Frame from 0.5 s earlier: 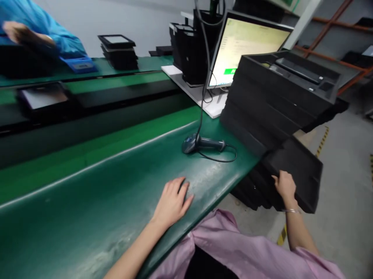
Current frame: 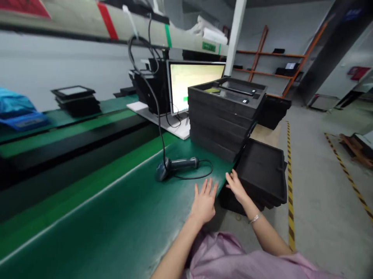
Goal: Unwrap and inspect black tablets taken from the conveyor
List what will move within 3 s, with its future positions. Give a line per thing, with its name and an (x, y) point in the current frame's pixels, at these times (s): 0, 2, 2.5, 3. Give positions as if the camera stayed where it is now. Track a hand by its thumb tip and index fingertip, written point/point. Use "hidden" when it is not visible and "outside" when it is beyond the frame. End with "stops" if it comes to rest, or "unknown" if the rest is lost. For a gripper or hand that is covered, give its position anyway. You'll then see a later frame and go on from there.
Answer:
empty black foam tray: (262, 168) (262, 168) (258, 165) (265, 149)
left hand: (209, 205)/(216, 184) (223, 169)/(212, 171) (260, 166)/(258, 170) (260, 135)/(259, 140)
right hand: (226, 174)/(229, 169) (293, 156)/(293, 158) unknown

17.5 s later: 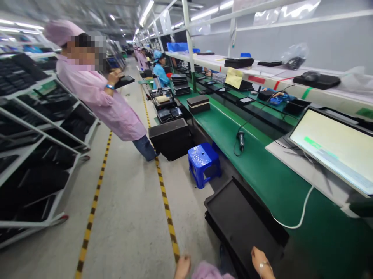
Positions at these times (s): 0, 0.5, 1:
empty black foam tray: (245, 225) (224, 196) (224, 196)

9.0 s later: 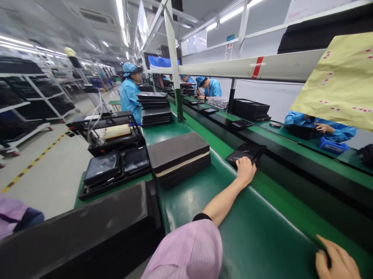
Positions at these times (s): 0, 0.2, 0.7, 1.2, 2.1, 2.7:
black tablet: (245, 153) (266, 176) outside outside outside outside
small flat black tray: (246, 158) (268, 181) outside outside outside outside
left hand: (254, 166)/(250, 162) (276, 193)/(269, 189) outside outside/(302, 267) (288, 238)/(280, 241) (279, 240)/(273, 235)

